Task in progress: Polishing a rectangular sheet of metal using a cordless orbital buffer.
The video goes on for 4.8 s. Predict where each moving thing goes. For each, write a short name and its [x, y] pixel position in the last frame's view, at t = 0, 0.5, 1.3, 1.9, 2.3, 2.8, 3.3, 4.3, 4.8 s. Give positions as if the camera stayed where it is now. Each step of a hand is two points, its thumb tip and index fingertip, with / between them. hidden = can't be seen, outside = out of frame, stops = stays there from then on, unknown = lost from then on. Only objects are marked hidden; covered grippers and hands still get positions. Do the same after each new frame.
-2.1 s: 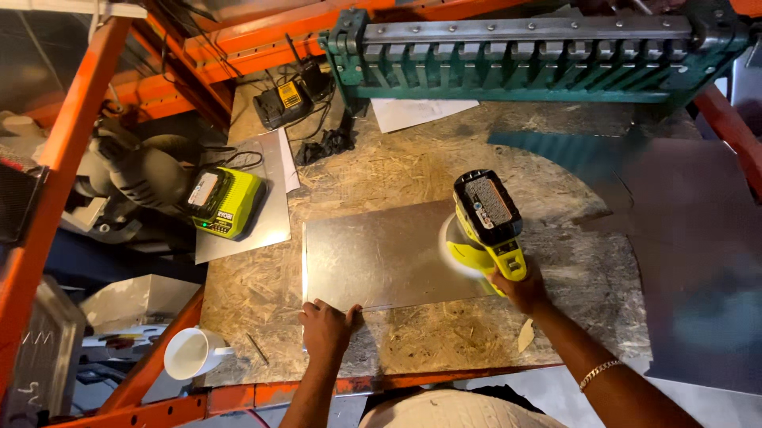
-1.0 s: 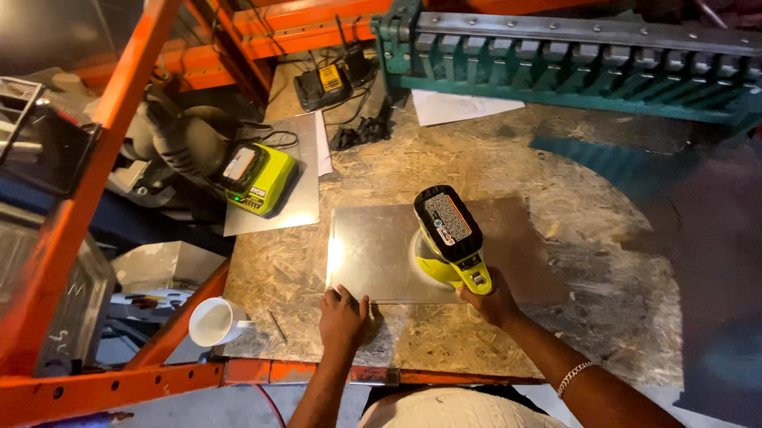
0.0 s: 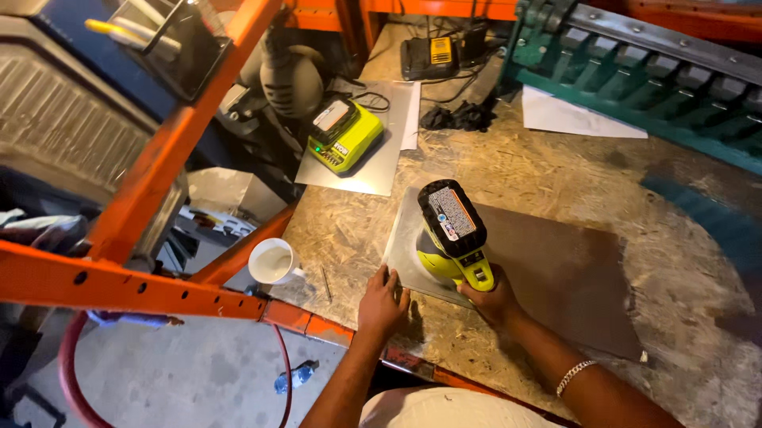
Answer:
yellow-green cordless orbital buffer: [451, 238] [422, 228] [415, 240] [466, 250] [505, 255] [539, 267] [565, 277] [620, 298] [614, 315]
left hand: [409, 291]/[393, 272] [403, 294]/[383, 265] [387, 298]/[365, 259] [406, 302]/[381, 272] [412, 304]/[380, 266] [418, 304]/[397, 269] [426, 303]/[412, 277] [428, 304]/[416, 276] [422, 301]/[415, 277]
right hand: [455, 288]/[461, 284] [431, 278]/[438, 269] [432, 286]/[433, 285] [468, 304]/[474, 298] [501, 307]/[509, 306] [533, 313]/[539, 312] [554, 327]/[562, 326] [600, 346]/[606, 349] [595, 368]/[602, 372]

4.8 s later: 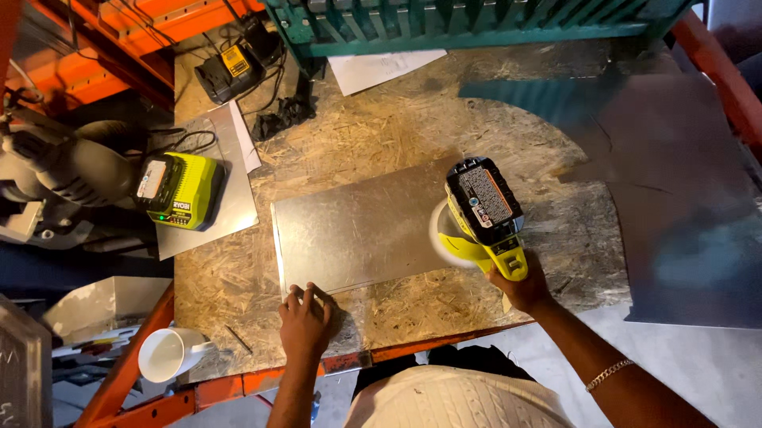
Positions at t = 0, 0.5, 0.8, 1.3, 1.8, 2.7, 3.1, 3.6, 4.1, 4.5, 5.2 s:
yellow-green cordless orbital buffer: [480, 221] [435, 232] [412, 231] [367, 239] [324, 250] [285, 260] [288, 261] [328, 245] [387, 223] [441, 204] [474, 213]
left hand: [327, 304]/[312, 285] [326, 308]/[309, 286] [324, 307]/[308, 287] [322, 310]/[307, 287] [305, 313]/[267, 293] [298, 319]/[245, 303] [297, 324]/[251, 303] [311, 317]/[294, 293] [325, 294]/[303, 292] [327, 296]/[298, 294] [327, 295]/[298, 298]
right hand: [487, 274]/[492, 273] [456, 282]/[460, 280] [434, 280]/[437, 278] [394, 285]/[399, 282] [357, 289]/[361, 288] [324, 292]/[325, 289] [328, 294]/[327, 294] [361, 286]/[363, 285] [413, 269]/[412, 264] [454, 251]/[458, 244] [488, 265]/[492, 261]

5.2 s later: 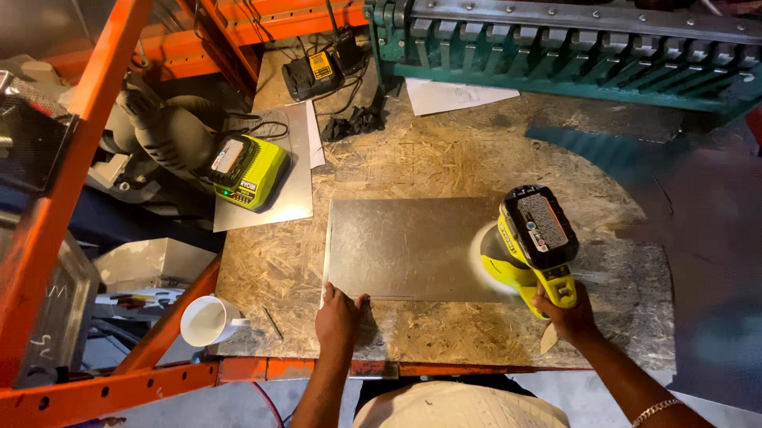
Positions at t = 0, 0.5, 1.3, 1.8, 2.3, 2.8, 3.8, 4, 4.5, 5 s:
yellow-green cordless orbital buffer: [529, 247] [531, 243] [528, 270] [481, 266] [434, 266] [396, 256] [474, 239] [516, 242] [552, 259] [519, 260]
left hand: [366, 297]/[337, 293] [367, 299]/[335, 293] [368, 299]/[335, 294] [366, 298]/[335, 294] [353, 300]/[335, 294] [346, 310]/[335, 293] [359, 298]/[335, 292] stops
right hand: [534, 301]/[539, 298] [537, 298]/[541, 290] [534, 327]/[537, 321] [492, 320]/[498, 318] [455, 315]/[463, 311] [418, 299]/[423, 298] [493, 287]/[498, 284] [529, 295]/[534, 286] [562, 312]/[567, 302] [533, 314]/[537, 306]

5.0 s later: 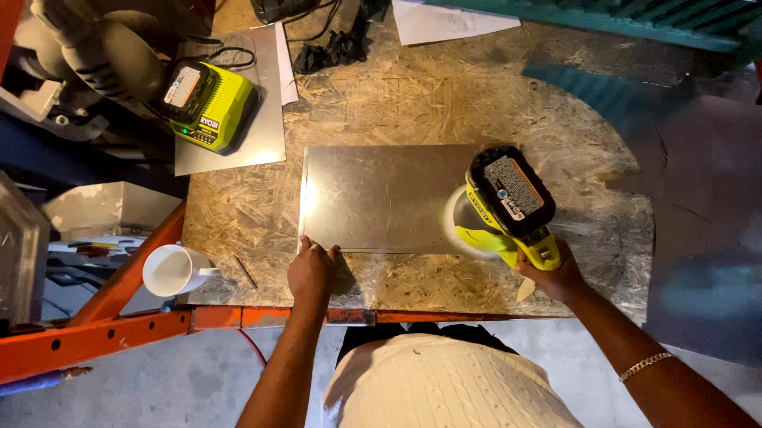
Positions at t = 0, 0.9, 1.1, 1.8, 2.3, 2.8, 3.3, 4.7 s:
yellow-green cordless orbital buffer: [505, 210] [458, 206] [448, 207] [415, 204] [398, 205] [385, 200] [376, 204] [345, 209]
left hand: [337, 250]/[311, 247] [334, 249]/[310, 245] [333, 250]/[309, 245] [332, 250]/[308, 243] [331, 250]/[308, 243] [319, 256]/[308, 242] [319, 261]/[310, 243] [319, 265]/[304, 239]
right hand: [514, 266]/[518, 258] [473, 257]/[482, 263] [466, 259]/[472, 262] [439, 255]/[444, 256] [425, 253]/[427, 253] [410, 250]/[407, 239] [402, 250]/[407, 248] [378, 249]/[384, 251]

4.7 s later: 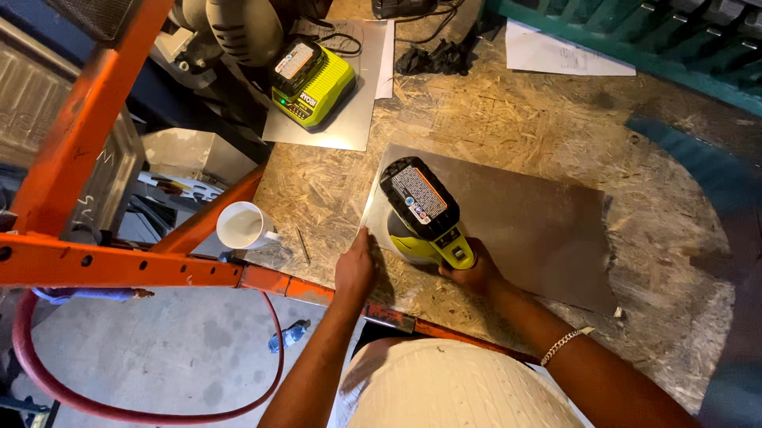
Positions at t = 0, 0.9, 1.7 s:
yellow-green cordless orbital buffer: [423, 214] [431, 181] [414, 179]
left hand: [375, 259]/[366, 231] [410, 225]/[410, 210] [446, 219]/[431, 208]
right hand: [445, 261]/[450, 265] [430, 237]/[435, 233] [487, 249]/[515, 200]

